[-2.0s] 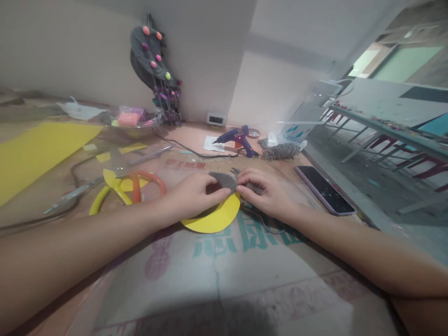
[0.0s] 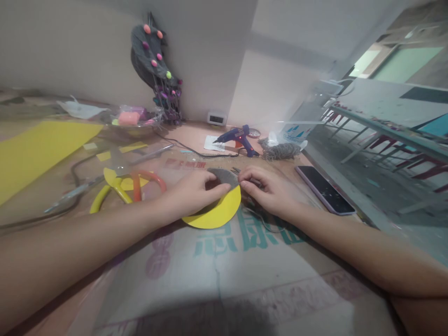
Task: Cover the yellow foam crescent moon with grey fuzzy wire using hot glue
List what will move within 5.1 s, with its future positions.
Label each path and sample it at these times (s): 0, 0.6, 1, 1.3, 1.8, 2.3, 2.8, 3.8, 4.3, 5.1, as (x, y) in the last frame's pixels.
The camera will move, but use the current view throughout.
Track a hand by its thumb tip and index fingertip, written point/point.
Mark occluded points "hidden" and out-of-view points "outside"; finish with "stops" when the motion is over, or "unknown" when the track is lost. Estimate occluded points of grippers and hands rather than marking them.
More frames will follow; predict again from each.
yellow foam crescent partly wrapped in grey fuzzy wire: (218, 205) (218, 205) (218, 205) (219, 206) (219, 206) (218, 208) (218, 206) (216, 216) stops
small wire cutters: (237, 171) (237, 171) (248, 176) (250, 173) (264, 158) (271, 157) (268, 153) (248, 194) stops
left hand: (232, 186)/(218, 199) (232, 187)/(221, 199) (233, 187)/(217, 200) (234, 187)/(222, 199) (233, 188)/(222, 200) (233, 187)/(218, 200) (232, 188)/(217, 200) (229, 197)/(234, 199) (234, 197)/(236, 199) (233, 197)/(237, 198)
right hand: (241, 183)/(240, 188) (243, 179)/(236, 183) (250, 169)/(247, 168) (251, 178)/(250, 176) (262, 163)/(263, 159) (276, 178)/(264, 153) (277, 157)/(261, 151) (250, 196)/(242, 188) stops

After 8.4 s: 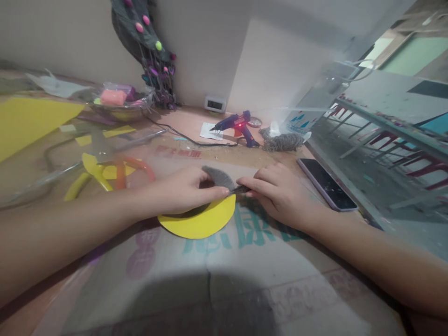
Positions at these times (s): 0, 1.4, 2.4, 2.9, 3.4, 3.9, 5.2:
left hand: (231, 192)/(232, 194) (232, 192)/(234, 194) (231, 194)/(231, 199) (233, 192)/(233, 197) (231, 189)/(217, 203) (231, 188)/(216, 203) (232, 190)/(225, 200)

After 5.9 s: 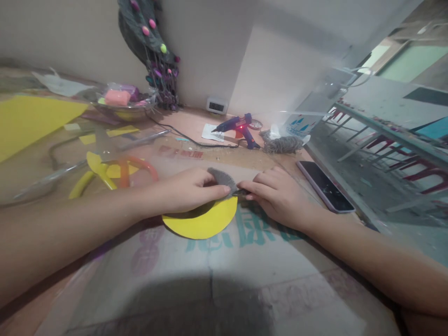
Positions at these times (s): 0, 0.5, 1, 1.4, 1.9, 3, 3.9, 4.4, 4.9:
small wire cutters: (245, 192) (259, 194) (254, 194) (249, 188) (248, 189) (250, 188) (248, 188) (264, 198) (258, 195)
left hand: (234, 191)/(228, 201) (232, 189)/(221, 202) (234, 190)/(227, 200) (234, 191)/(226, 201) (234, 190)/(222, 202) (234, 189)/(220, 203) (234, 189)/(220, 202) (235, 190)/(228, 199) (237, 196)/(215, 204)
right hand: (246, 195)/(239, 187) (261, 203)/(247, 185) (248, 203)/(245, 188) (251, 194)/(244, 184) (248, 194)/(244, 185) (252, 195)/(245, 185) (248, 193)/(245, 186) (247, 201)/(245, 187) (238, 196)/(240, 205)

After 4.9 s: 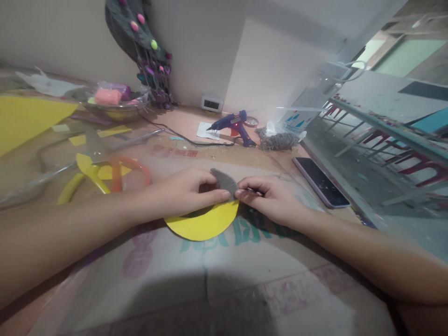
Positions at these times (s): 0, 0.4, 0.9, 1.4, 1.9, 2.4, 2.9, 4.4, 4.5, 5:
small wire cutters: (253, 192) (256, 185) (255, 191) (269, 172) (253, 173) (254, 183) (248, 190) stops
left hand: (232, 194)/(211, 203) (229, 191)/(220, 200) (229, 193)/(224, 200) (228, 190)/(214, 202) (227, 190)/(211, 201) (222, 188)/(216, 201) (223, 192)/(226, 197) (223, 192)/(226, 198) stops
right hand: (233, 195)/(236, 203) (246, 189)/(239, 185) (234, 192)/(233, 197) (250, 174)/(249, 166) (250, 182)/(246, 171) (253, 190)/(247, 180) (248, 193)/(243, 186) stops

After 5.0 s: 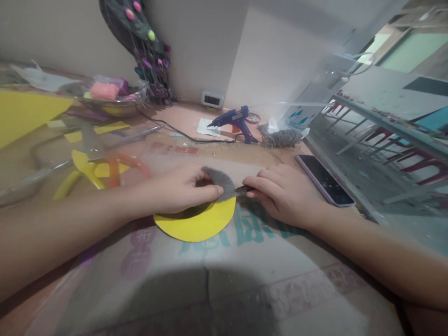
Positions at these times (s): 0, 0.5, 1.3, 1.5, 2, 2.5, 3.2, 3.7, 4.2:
small wire cutters: (246, 189) (248, 190) (247, 191) (246, 193) (246, 193) (246, 192) (243, 192) (250, 191) (258, 204)
right hand: (248, 193)/(244, 185) (250, 193)/(246, 187) (248, 194)/(244, 187) (247, 196)/(245, 188) (249, 196)/(244, 189) (249, 195)/(243, 187) (245, 196)/(242, 188) (251, 196)/(243, 188) (254, 193)/(239, 197)

